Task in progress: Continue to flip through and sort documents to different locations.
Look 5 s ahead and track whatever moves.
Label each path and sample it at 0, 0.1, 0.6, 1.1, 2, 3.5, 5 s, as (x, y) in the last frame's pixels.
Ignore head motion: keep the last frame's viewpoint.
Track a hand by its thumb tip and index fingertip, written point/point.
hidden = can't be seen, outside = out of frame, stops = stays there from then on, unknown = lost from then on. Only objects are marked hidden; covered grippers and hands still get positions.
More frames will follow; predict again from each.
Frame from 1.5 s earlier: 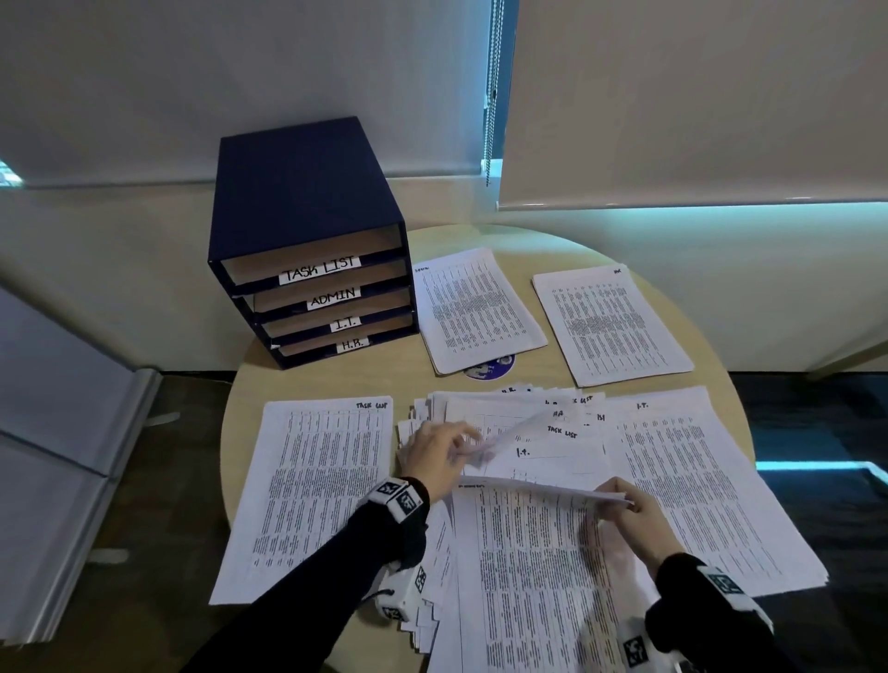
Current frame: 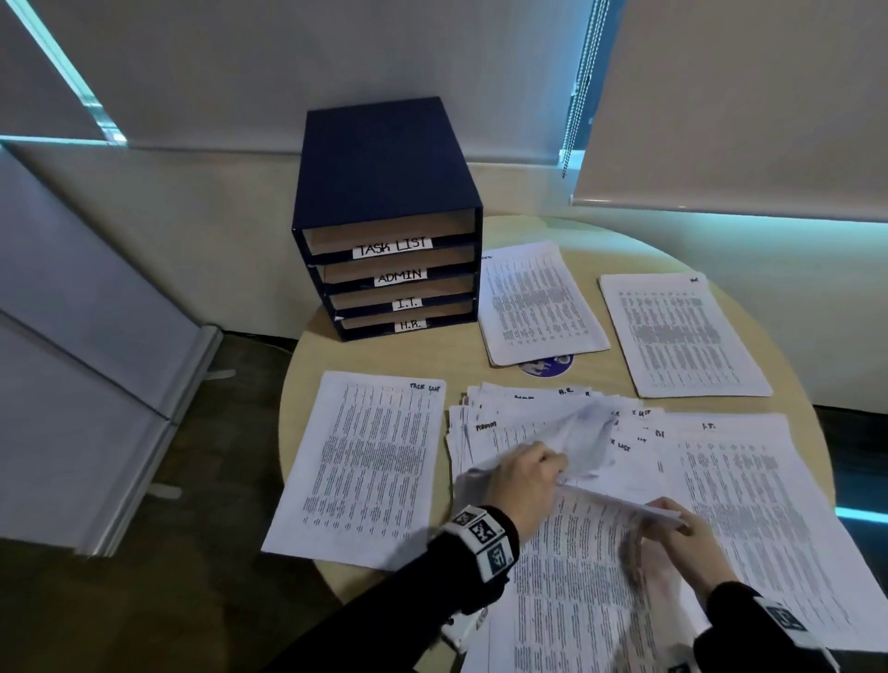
printed sheets marked Admin: (583, 583) (584, 585) (579, 590) (578, 587) (580, 575) (578, 550) (574, 549)
left hand: (551, 470)/(562, 451) (543, 474)/(559, 451) (524, 477)/(546, 413) (504, 431)/(499, 419) (467, 403)/(494, 382) (505, 415)/(495, 413) (494, 425)/(502, 416)
right hand: (650, 531)/(645, 534) (649, 532)/(643, 533) (647, 523)/(641, 532) (644, 521)/(638, 533) (646, 520)/(641, 517) (627, 463)/(628, 465) (616, 457)/(621, 460)

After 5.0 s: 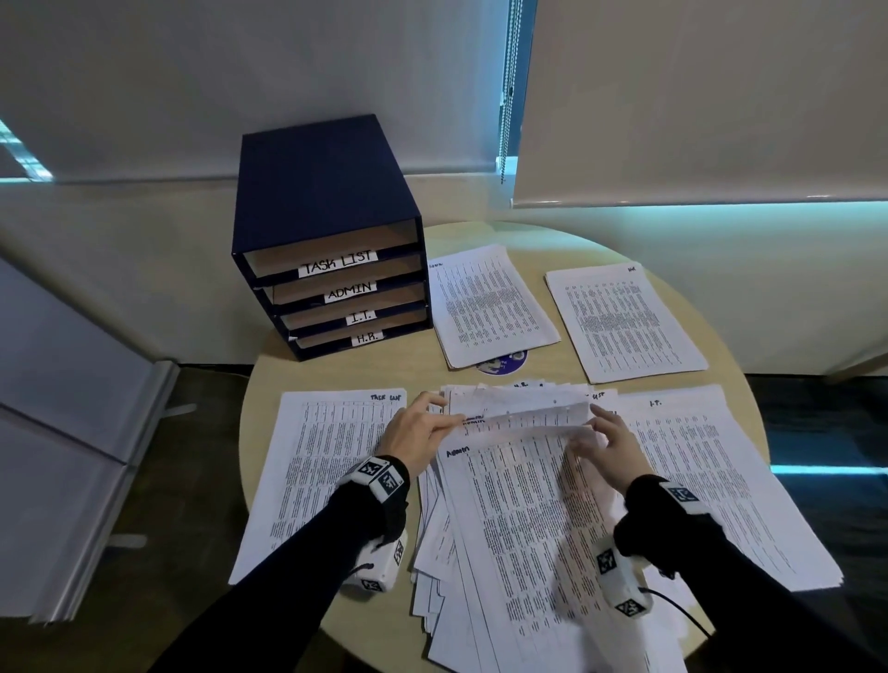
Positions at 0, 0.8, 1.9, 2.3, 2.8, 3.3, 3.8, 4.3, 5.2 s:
printed sheets marked Admin: (534, 534) (545, 538) (558, 388) (541, 362) (508, 318) (481, 289) (489, 303) stops
printed sheets marked Task List: hidden hidden (541, 533) (541, 533) (541, 533) (541, 533) (541, 533) (539, 571) (539, 585)
left hand: (453, 426)/(461, 417) (461, 421)/(458, 421) (484, 375)/(488, 353) (478, 398)/(451, 387) (463, 380)/(458, 379) (445, 440)/(446, 441) (517, 475)/(518, 428) (494, 448)/(488, 444) (484, 433)/(484, 457)
right hand: (570, 442)/(575, 445) (583, 452)/(590, 446) (604, 373)/(622, 365) (578, 418)/(582, 400) (589, 388)/(584, 383) (540, 329)/(537, 326) (613, 445)/(606, 441) (616, 509)/(616, 489) (595, 511)/(596, 508)

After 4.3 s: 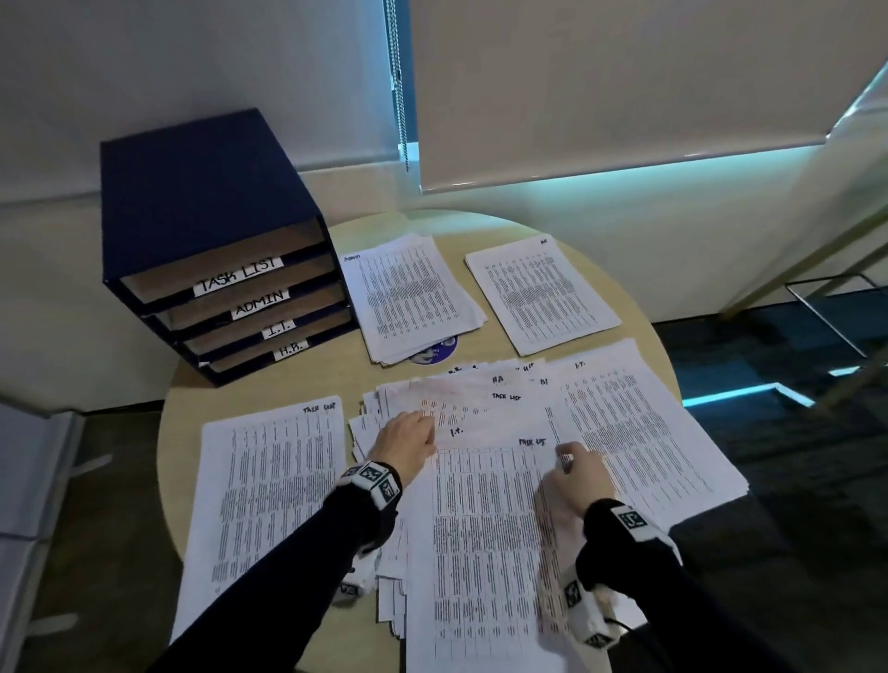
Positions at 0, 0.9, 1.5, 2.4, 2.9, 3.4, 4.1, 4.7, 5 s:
single Task List sheet: (479, 405) (479, 405) (479, 405) (479, 405) (479, 405) (479, 405) (469, 408) (436, 372) (377, 330)
left hand: (436, 437)/(431, 434) (424, 425)/(428, 448) (430, 440)/(432, 443) (423, 450)/(415, 445) (413, 433)/(417, 426) (417, 467)/(424, 476) (437, 425)/(427, 415) (385, 332)/(390, 320) (298, 296)/(291, 283)
right hand: (558, 470)/(556, 451) (539, 477)/(539, 474) (535, 460)/(544, 449) (523, 470)/(533, 452) (525, 468)/(532, 466) (532, 472)/(535, 473) (533, 470)/(527, 456) (534, 467)/(529, 453) (554, 454)/(555, 444)

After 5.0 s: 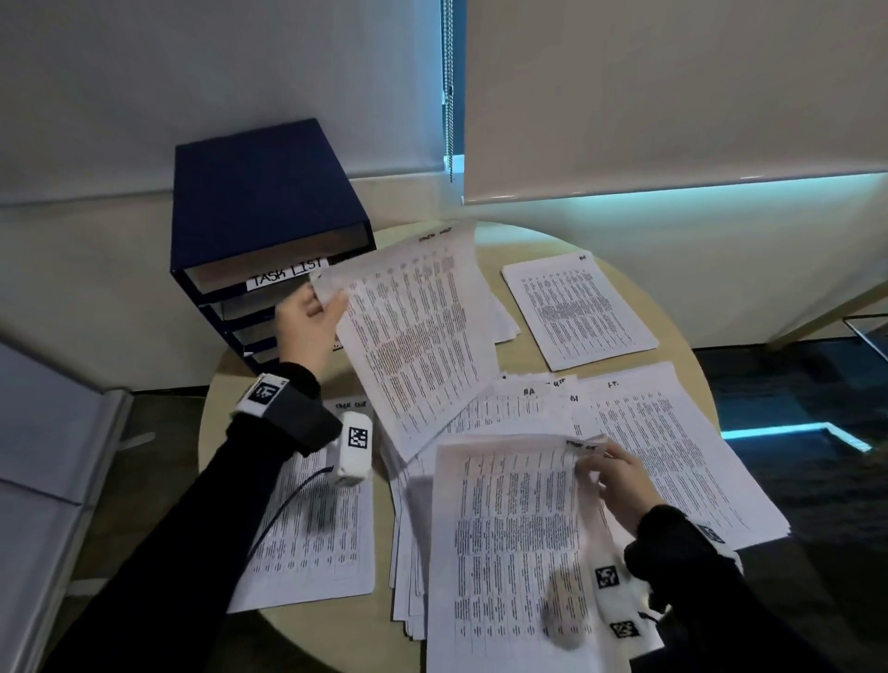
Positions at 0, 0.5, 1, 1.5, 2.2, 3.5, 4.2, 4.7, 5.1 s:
printed sheets marked Task List: (516, 548) (532, 557) (552, 549) (513, 522) (518, 529) (512, 534) (517, 539) (513, 541) (515, 534)
single Task List sheet: (413, 333) (416, 392) (437, 491) hidden hidden hidden hidden hidden hidden
single Task List sheet: hidden hidden hidden hidden hidden (553, 404) (547, 404) (555, 426) (565, 403)
left hand: (343, 296)/(336, 283) (317, 356)/(314, 350) (386, 418)/(381, 407) (441, 414)/(441, 418) (464, 436)/(490, 427) (532, 418)/(510, 414) (486, 396)/(485, 386) (496, 418)/(491, 427) (501, 393)/(502, 395)
right hand: (581, 472)/(582, 462) (585, 448)/(584, 437) (588, 424)/(597, 427) (556, 438)/(559, 444) (572, 454)/(572, 452) (558, 468)/(554, 459) (554, 465)/(551, 467) (550, 467)/(549, 457) (556, 461)/(555, 468)

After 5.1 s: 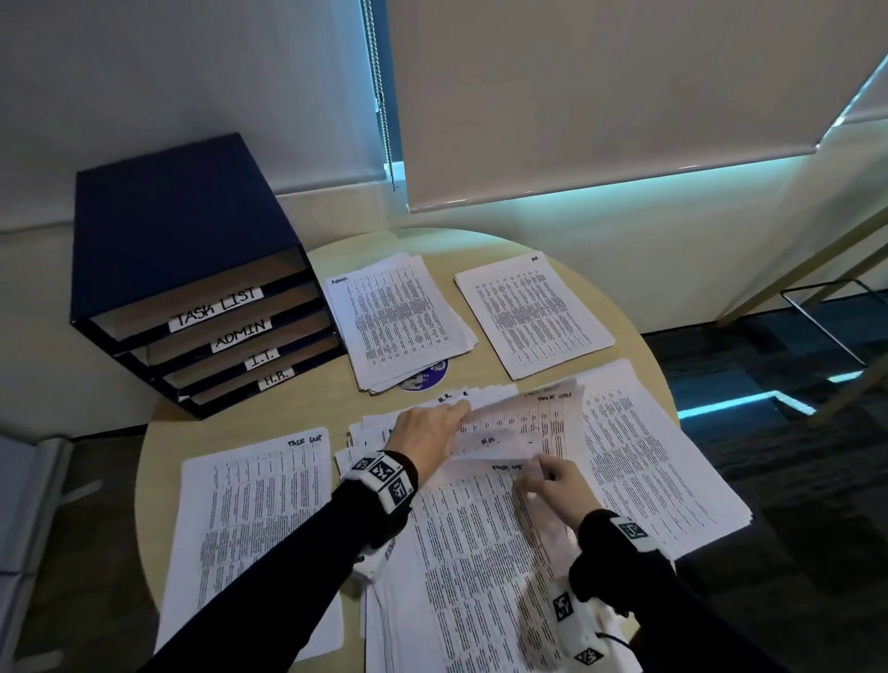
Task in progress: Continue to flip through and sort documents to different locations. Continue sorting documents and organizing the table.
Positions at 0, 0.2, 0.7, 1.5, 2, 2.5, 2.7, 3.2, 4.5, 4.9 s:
printed sheets marked Task List: (486, 562) (479, 565) (509, 576) (466, 556) (463, 566) (461, 577) (462, 579) (458, 570) (459, 574) (460, 583)
single Task List sheet: (524, 419) (501, 365) (398, 366) (435, 434) (436, 435) hidden hidden hidden hidden hidden
left hand: (459, 415)/(460, 418) (417, 352)/(419, 349) (306, 350)/(316, 348) (370, 442)/(370, 445) (374, 453)/(368, 457) (344, 446)/(366, 442) (347, 466)/(355, 454) (368, 453)/(359, 456) (367, 489)/(379, 467) (375, 464)/(380, 460)
right hand: (522, 479)/(521, 487) (514, 481)/(516, 484) (568, 481)/(550, 462) (494, 462)/(492, 456) (485, 465)/(492, 468) (478, 475)/(481, 482) (480, 482)/(482, 485) (480, 467)/(485, 463) (490, 478)/(510, 440) (486, 484)/(492, 486)

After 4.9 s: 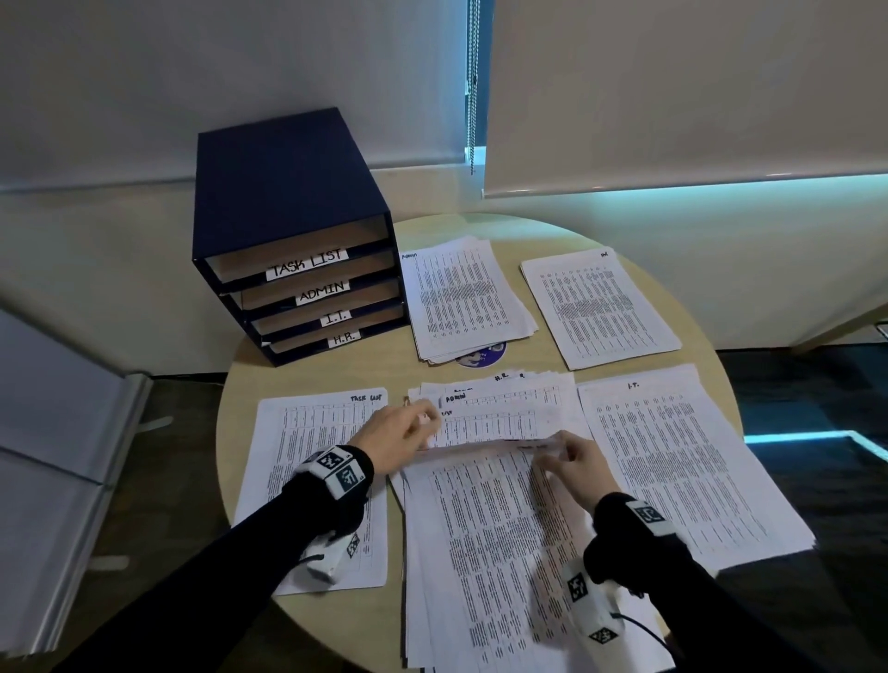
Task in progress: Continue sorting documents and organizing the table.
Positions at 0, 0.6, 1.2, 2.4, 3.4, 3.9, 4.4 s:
printed sheets marked Task List: (502, 548) (505, 538) (501, 511) (484, 367) (471, 397) (317, 477) (314, 488)
left hand: (435, 423)/(439, 422) (442, 426)/(435, 428) (446, 447)/(438, 415) (415, 352)/(400, 337) (406, 420)/(385, 399) (247, 503)/(259, 480) (347, 450)/(343, 421)
right hand: (536, 461)/(543, 463) (546, 452)/(554, 443) (559, 465)/(557, 464) (546, 353)/(545, 345) (540, 418)/(540, 410) (528, 475)/(526, 462) (550, 498)/(589, 451)

